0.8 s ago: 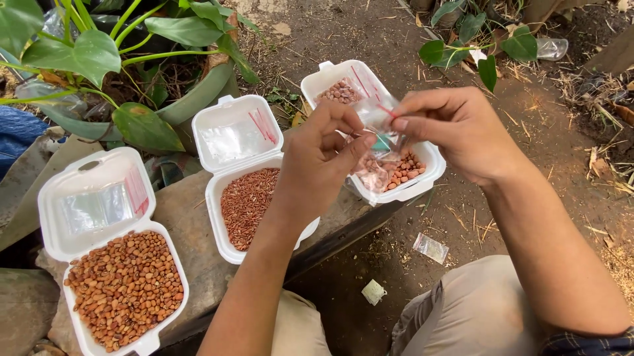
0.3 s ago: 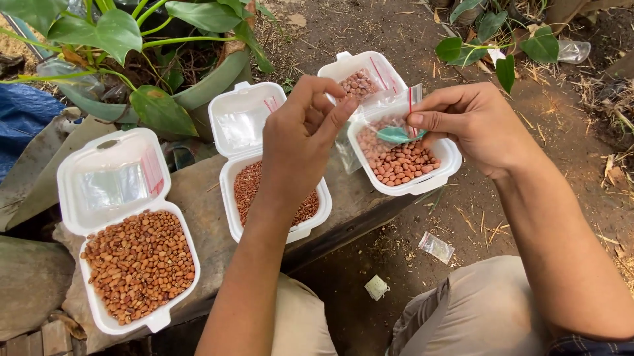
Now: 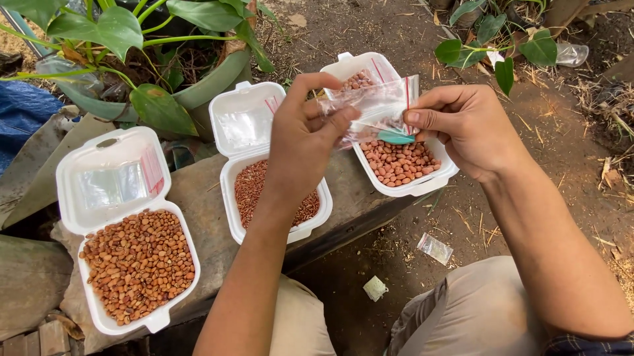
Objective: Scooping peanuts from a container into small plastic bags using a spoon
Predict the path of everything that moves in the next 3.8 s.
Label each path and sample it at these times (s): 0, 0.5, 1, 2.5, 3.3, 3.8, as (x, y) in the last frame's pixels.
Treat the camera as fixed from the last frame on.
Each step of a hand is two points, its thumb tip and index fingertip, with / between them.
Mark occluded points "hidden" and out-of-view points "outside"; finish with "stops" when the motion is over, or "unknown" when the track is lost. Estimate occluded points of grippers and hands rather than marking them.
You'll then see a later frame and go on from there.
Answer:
small clear zip bag with red seal: (369, 109) (368, 108) (388, 107) (382, 121) (368, 136) (388, 124)
teal plastic spoon: (409, 136) hidden hidden (415, 133) (441, 128) (404, 131)
left hand: (356, 113)/(345, 88) (399, 121)/(377, 119) (382, 123)/(379, 110) (373, 128)/(369, 144) (384, 124)/(402, 119) (351, 113)/(363, 107)
right hand: (407, 118)/(407, 113) (391, 120)/(389, 120) (374, 137)/(386, 136) (395, 114)/(404, 121) (372, 149)/(392, 161) (402, 147)/(384, 142)

